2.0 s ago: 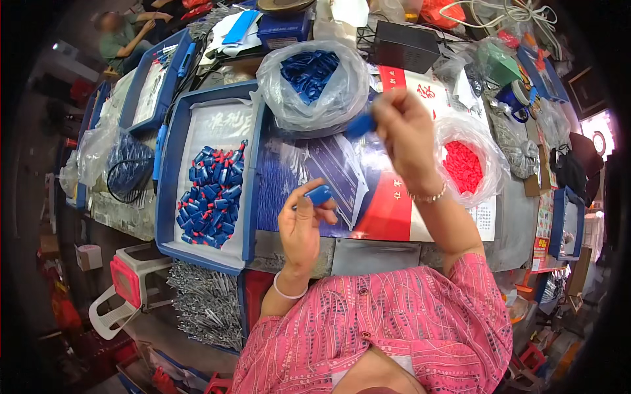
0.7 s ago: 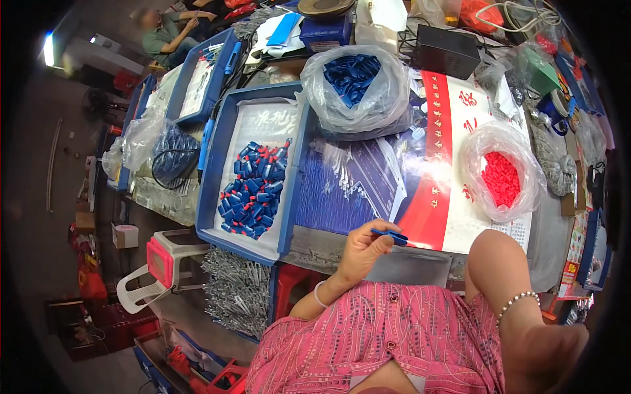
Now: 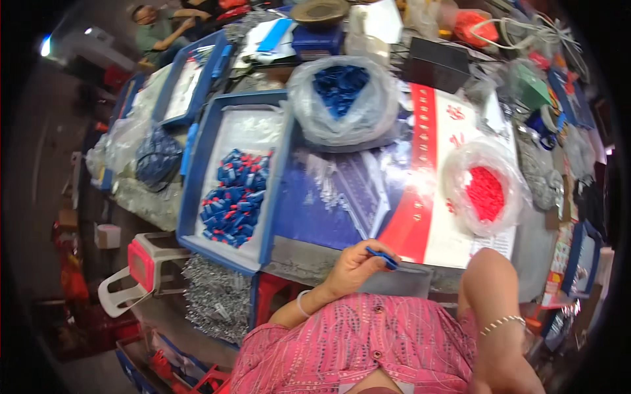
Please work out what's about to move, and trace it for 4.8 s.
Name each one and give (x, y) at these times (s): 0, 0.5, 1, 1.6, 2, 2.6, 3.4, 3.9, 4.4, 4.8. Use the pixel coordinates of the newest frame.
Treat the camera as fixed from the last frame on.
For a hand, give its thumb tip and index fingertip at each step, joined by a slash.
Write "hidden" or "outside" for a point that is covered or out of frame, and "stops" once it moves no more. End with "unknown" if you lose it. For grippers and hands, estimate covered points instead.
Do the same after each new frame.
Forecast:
blue plastic part: (385, 258) (371, 236) (370, 242) (379, 242) (389, 243) (393, 246) (382, 239) (378, 236) (388, 254) (387, 256)
small red cap: hidden hidden hidden hidden (451, 214) (419, 235) (395, 247) (390, 242) (408, 237) (404, 240)
left hand: (383, 260)/(391, 256) (373, 242)/(376, 230) (372, 243)/(375, 232) (380, 247)/(380, 234) (389, 247)/(392, 235) (388, 252)/(392, 238) (389, 243)/(392, 243) (378, 238)/(387, 245) (391, 261)/(391, 247) (385, 262)/(389, 252)

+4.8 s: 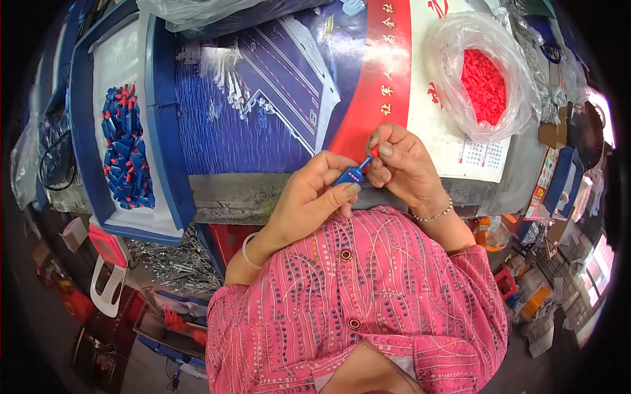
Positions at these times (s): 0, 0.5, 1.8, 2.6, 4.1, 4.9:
blue plastic part: (351, 175) (351, 177) (355, 200) (356, 199) (345, 194) (341, 197)
small red cap: (375, 152) (374, 158) (376, 194) (374, 196) hidden hidden
left hand: (350, 187)/(354, 168) (350, 188)/(353, 172) (349, 214)/(355, 190) (350, 213)/(354, 189) (346, 207)/(349, 190) (344, 211)/(346, 201)
right hand: (386, 145)/(376, 142) (382, 157)/(378, 147) (377, 208)/(379, 191) (371, 208)/(380, 195) (367, 200)/(375, 190) (367, 203)/(366, 186)

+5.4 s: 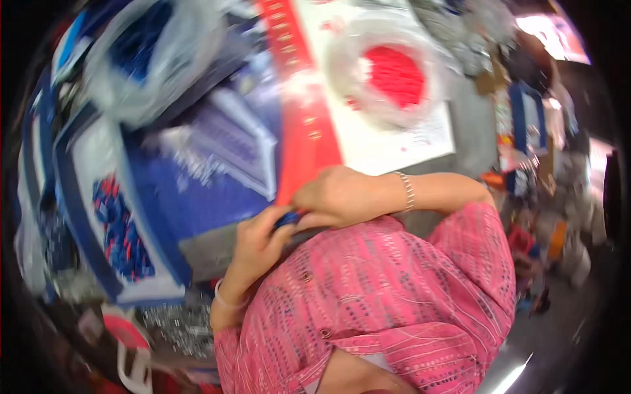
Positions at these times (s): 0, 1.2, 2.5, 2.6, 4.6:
blue plastic part: (287, 219) hidden (300, 225) (299, 225) hidden
left hand: (293, 225)/(291, 210) (278, 201)/(278, 186) (307, 235)/(304, 223) (308, 236)/(305, 222) (241, 245)/(240, 237)
right hand: (307, 226)/(306, 210) (279, 204)/(292, 206) (320, 223)/(315, 209) (320, 225)/(318, 210) unknown

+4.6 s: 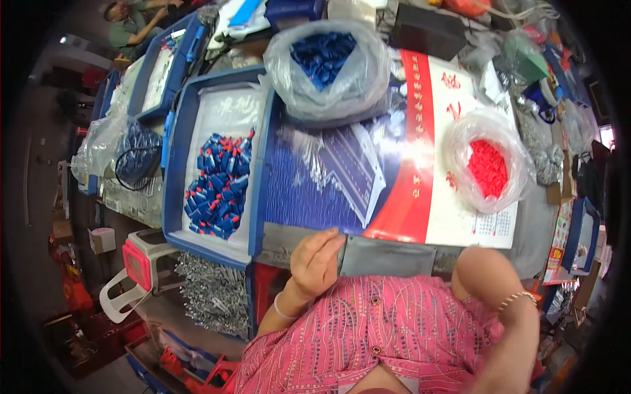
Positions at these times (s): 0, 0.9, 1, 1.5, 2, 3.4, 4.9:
blue plastic part: hidden hidden hidden (363, 160) (382, 217) (366, 216) (372, 229)
left hand: (328, 246)/(336, 237) (348, 227)/(354, 216) (348, 227)/(354, 217) (347, 219)/(352, 204) (379, 226)/(385, 210) (367, 217)/(374, 206) (388, 236)/(388, 228)

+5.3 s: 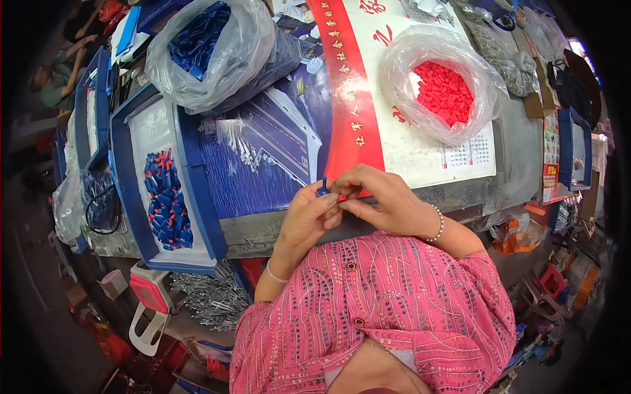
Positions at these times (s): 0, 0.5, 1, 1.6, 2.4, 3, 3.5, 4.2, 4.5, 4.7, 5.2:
blue plastic part: (322, 190) (321, 188) (286, 257) (285, 256) (282, 254) (327, 207) (326, 209) (326, 210) (334, 219) (334, 222) (341, 224)
small red cap: (341, 198) (339, 198) (337, 197) (331, 199) (322, 202) (338, 194) (344, 188) (338, 199) (351, 212) (354, 215) hidden
left hand: (333, 192)/(341, 190) (329, 191)/(337, 191) (293, 254)/(291, 254) (292, 231)/(282, 221) (285, 260)/(286, 251) (317, 207)/(326, 199) (316, 208)/(324, 199) (323, 210)/(322, 202) (327, 219)/(329, 212) (330, 224)/(332, 215) (344, 231)/(337, 215)
right hand: (348, 203)/(342, 187) (344, 202)/(340, 186) (344, 195)/(346, 190) (349, 200)/(348, 185) (333, 209)/(331, 200) (341, 196)/(340, 185) (350, 183)/(338, 185) (345, 199)/(341, 195) (348, 219)/(347, 208) (354, 227)/(351, 209) (353, 229)/(364, 224)

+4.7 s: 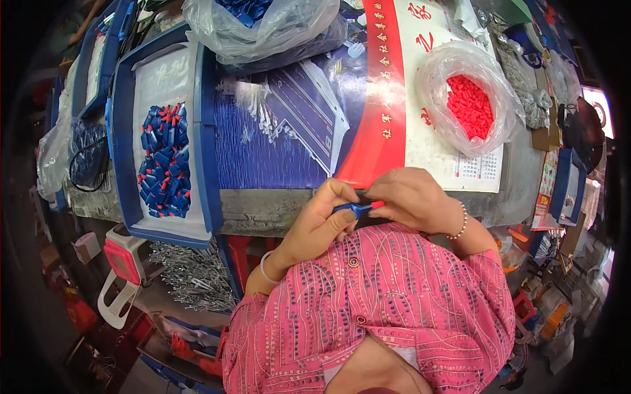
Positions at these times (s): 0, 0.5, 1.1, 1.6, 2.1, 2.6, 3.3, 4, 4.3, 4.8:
blue plastic part: (355, 209) (357, 213) (354, 210) (352, 203) (349, 194) (354, 204) (346, 198) (339, 192) (338, 194) hidden
small red cap: (377, 205) hidden hidden (370, 204) hidden hidden hidden (356, 190) (355, 193) hidden
left hand: (352, 210)/(353, 201) (359, 221)/(355, 203) (360, 220)/(352, 202) (356, 211)/(354, 198) (352, 202)/(347, 187) (359, 210)/(353, 199) (349, 203)/(349, 204) (343, 197)/(344, 194) (342, 199)/(343, 191) (164, 190)/(149, 183)
right hand: (374, 217)/(376, 198) (368, 220)/(377, 217) (367, 223)/(383, 214) (373, 216)/(376, 194) (360, 187)/(373, 206) (368, 213)/(381, 206) (363, 212)/(370, 196) (367, 203)/(368, 179) (358, 208)/(357, 188) (357, 195)/(364, 188)

